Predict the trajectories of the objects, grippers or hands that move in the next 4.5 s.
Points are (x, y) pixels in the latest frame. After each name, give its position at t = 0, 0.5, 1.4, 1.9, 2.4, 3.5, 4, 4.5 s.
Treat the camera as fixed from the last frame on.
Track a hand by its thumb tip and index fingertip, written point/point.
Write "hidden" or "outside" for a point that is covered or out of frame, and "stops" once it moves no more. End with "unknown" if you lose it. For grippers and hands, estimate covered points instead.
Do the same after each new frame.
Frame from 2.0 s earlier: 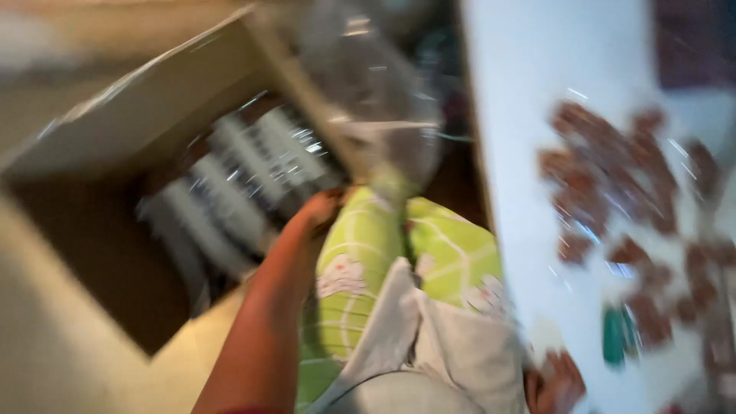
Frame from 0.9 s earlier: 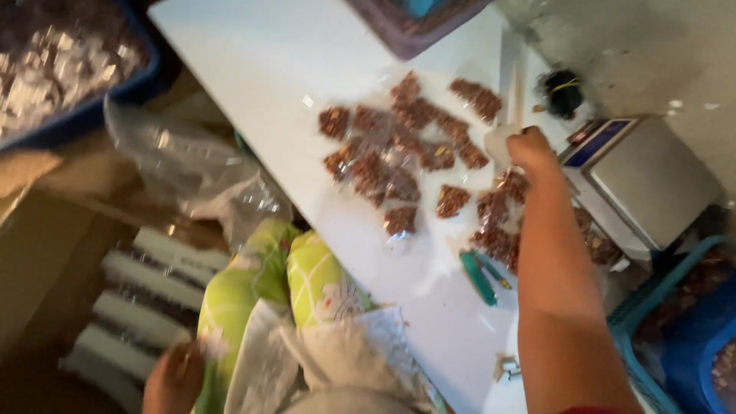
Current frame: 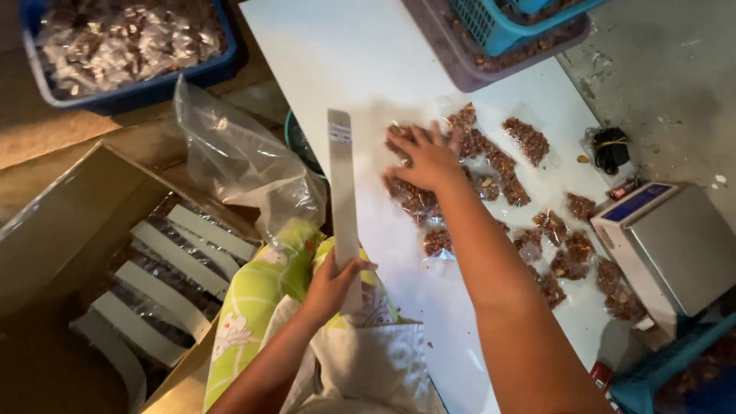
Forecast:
teal stapler: (510, 314) (510, 314) (510, 314) (510, 314) (510, 314) (512, 377) (436, 347) (430, 328)
long cardboard strip with blue and red label: (344, 207) (378, 201) (374, 227) (320, 203) (319, 238) (345, 245) (360, 235) (381, 257)
long labeled cardboard strip: (344, 207) (380, 199) (394, 232) (385, 225) stops
left hand: (372, 257)/(365, 256) (377, 269)/(355, 245) (354, 288)/(345, 286) (312, 292)/(310, 289) (311, 346)/(316, 325) (332, 349)/(335, 334) (355, 322)/(351, 312) (388, 341)/(387, 320)
right hand: (384, 172)/(387, 135) (483, 155)/(500, 155) (450, 155)/(466, 117) (516, 205)/(544, 186) (511, 309)/(524, 300) (486, 358)/(498, 344) (410, 357)/(416, 340) (393, 334)/(407, 327)

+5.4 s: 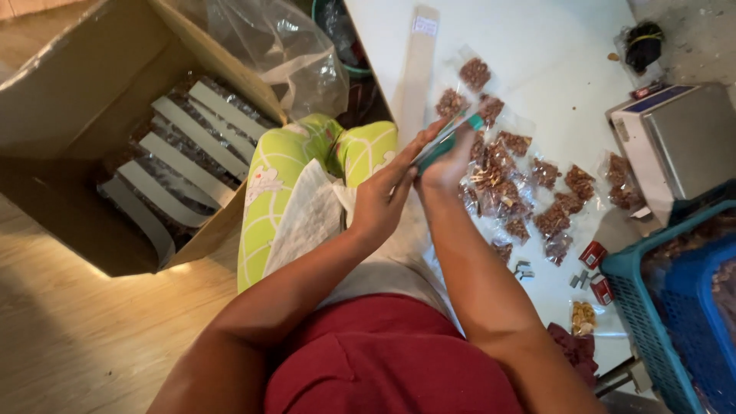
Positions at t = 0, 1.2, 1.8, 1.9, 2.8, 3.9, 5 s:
teal stapler: (449, 140) (468, 141) (459, 151) (479, 163) (479, 163) (437, 141) (485, 140)
long cardboard strip with blue and red label: (443, 121) (438, 68) (476, 88) (454, 108) (451, 99) (417, 113) (459, 92)
left hand: (413, 167)/(418, 140) (405, 152)/(411, 135) (418, 173)/(424, 152) (411, 177)/(407, 184) (425, 162)/(430, 170) (409, 169)/(398, 173) (418, 157)/(425, 138)
right hand: (468, 115)/(439, 125) (436, 137)/(446, 139) (474, 124)/(462, 122) (446, 176)/(458, 174) (440, 169)/(452, 163) (430, 152)/(455, 130) (493, 106)/(478, 120)

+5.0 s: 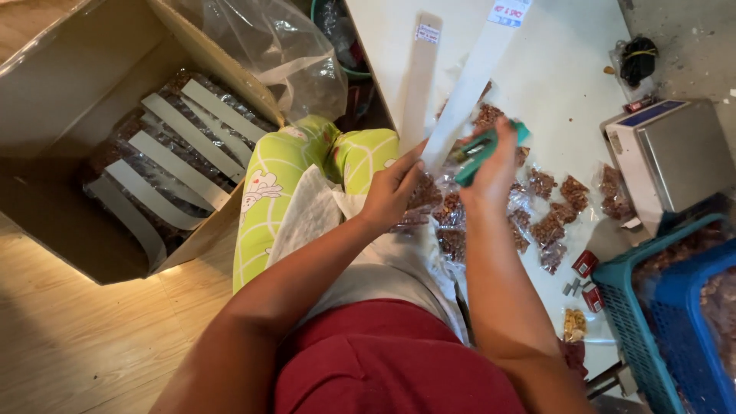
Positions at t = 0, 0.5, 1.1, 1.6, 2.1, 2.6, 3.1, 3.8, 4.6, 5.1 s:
teal stapler: (488, 152) (427, 128) (523, 123) (458, 154) (458, 141) (429, 121) (462, 144) (455, 130) (471, 104) (464, 137)
long cardboard strip with blue and red label: (462, 103) (410, 110) (412, 125) (434, 121) (462, 121) (408, 136) (415, 133) (441, 123) (388, 132) (418, 130)
small clear packet of peanuts: (473, 78) (473, 78) (473, 78) (473, 78) (473, 78) (473, 78) (473, 78) (473, 78) (473, 94) (414, 155)
small clear packet of peanuts: (458, 112) (458, 112) (458, 112) (458, 112) (458, 112) (438, 149) (419, 182) hidden hidden hidden
small clear packet of peanuts: (488, 116) (488, 116) (479, 130) (416, 190) hidden hidden hidden hidden hidden hidden
left hand: (420, 167)/(427, 148) (400, 172)/(393, 149) (410, 175)/(394, 172) (410, 162)/(415, 156) (422, 165)/(430, 137) (399, 164)/(399, 162) (399, 149)/(403, 146) (418, 160)/(422, 136) (394, 137)/(387, 141) (395, 124)/(411, 123)
right hand: (497, 119)/(482, 132) (418, 103)/(428, 124) (498, 129)/(506, 125) (424, 164)/(436, 159) (482, 105)/(463, 110) (427, 136)/(442, 112) (437, 157)/(438, 149) (473, 90)/(457, 101) (462, 110)/(477, 100) (437, 139)/(448, 141)

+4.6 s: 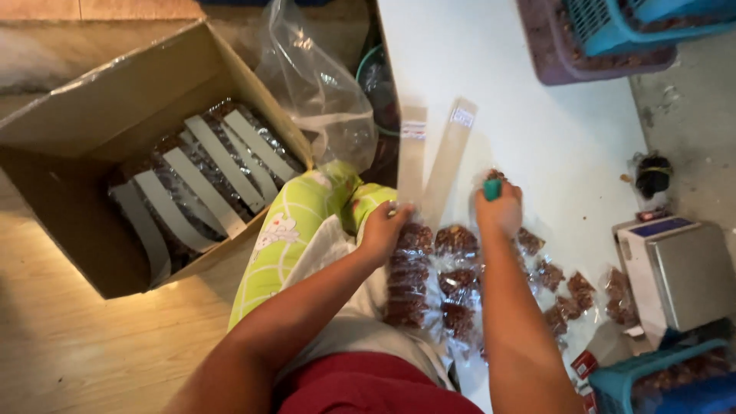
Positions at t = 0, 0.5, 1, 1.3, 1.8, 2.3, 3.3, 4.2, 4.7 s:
teal stapler: (492, 187) (484, 226) (492, 209) (480, 201) (562, 232) (500, 213) (528, 220) (539, 252) (544, 222)
long cardboard strip with blue and red label: (411, 201) (441, 212) (459, 213) (457, 228) (432, 220) (456, 223) (453, 232) (456, 229) (478, 237)
small clear packet of peanuts: (495, 178) (434, 234) hidden hidden hidden hidden hidden hidden hidden
left hand: (415, 208)/(407, 208) (421, 203)/(436, 203) (440, 229)/(450, 207) (444, 230)/(452, 203) (436, 208)/(430, 204) (448, 197)/(460, 199) (462, 223)/(454, 204) (458, 196)/(463, 193) (474, 225)/(481, 208)
right hand: (482, 191)/(498, 185) (457, 223)/(467, 227) (499, 175)/(492, 181) (505, 167)/(487, 171) (546, 238)/(550, 246) (468, 218)/(478, 213) (490, 221)/(512, 223) (493, 259)/(498, 253) (501, 212)/(516, 213)

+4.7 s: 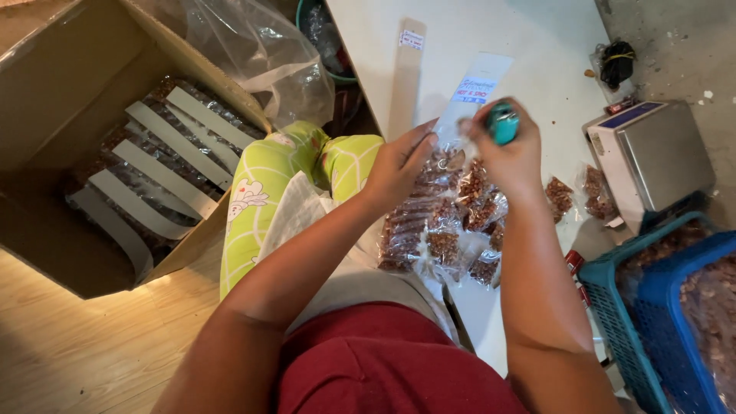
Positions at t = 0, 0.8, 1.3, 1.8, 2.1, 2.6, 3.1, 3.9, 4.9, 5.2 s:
teal stapler: (501, 123) (533, 167) (561, 191) (539, 130) (519, 143) (518, 201) (536, 187) (499, 146) (515, 134) (525, 112)
long cardboard strip with blue and red label: (439, 155) (410, 159) (414, 158) (442, 167) (443, 172) (417, 154) (425, 167) (449, 171) (444, 166) (444, 168)
left hand: (433, 143)/(438, 125) (416, 134)/(411, 129) (418, 129)/(418, 112) (449, 147)/(454, 129) (447, 147)/(450, 130) (421, 130)/(417, 131) (450, 143)/(451, 123) (474, 172)/(473, 146) (449, 135)/(453, 113) (451, 135)/(457, 94)
right hand: (457, 124)/(473, 121) (510, 174)/(518, 179) (536, 205)/(538, 195) (488, 130)/(510, 107) (481, 145)/(491, 135) (494, 212)/(509, 211) (498, 211)/(503, 199) (468, 157)/(484, 139) (476, 125)/(491, 128) (564, 78)/(539, 82)

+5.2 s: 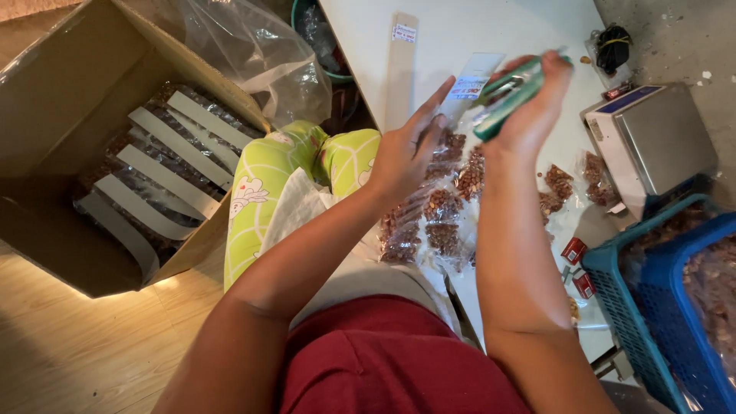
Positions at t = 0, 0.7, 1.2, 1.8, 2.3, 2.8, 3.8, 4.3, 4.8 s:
teal stapler: (514, 94) (492, 78) (543, 155) (525, 183) (516, 185) (450, 133) (487, 139) (458, 133) (524, 135)
long cardboard strip with blue and red label: (437, 155) (401, 154) (227, 63) (200, 111) stops
long labeled cardboard strip: (399, 80) (399, 80) (399, 80) (399, 80) (400, 75) (399, 74) (454, 72) (461, 81) (410, 61)
left hand: (441, 121)/(446, 80) (400, 122)/(402, 118) (207, 15)/(213, 31) (371, 138)/(351, 131) (391, 118)/(386, 121) (383, 130)/(377, 119) (420, 151)/(422, 139) (430, 156)/(433, 145) (395, 150)/(392, 134)
right hand: (550, 58)/(526, 64) (538, 38)/(498, 54) (581, 126)/(547, 132) (527, 165)/(524, 167) (508, 178)/(514, 170) (446, 145)/(456, 136) (488, 105)/(478, 124) (478, 102)/(461, 114) (502, 145)/(509, 142)

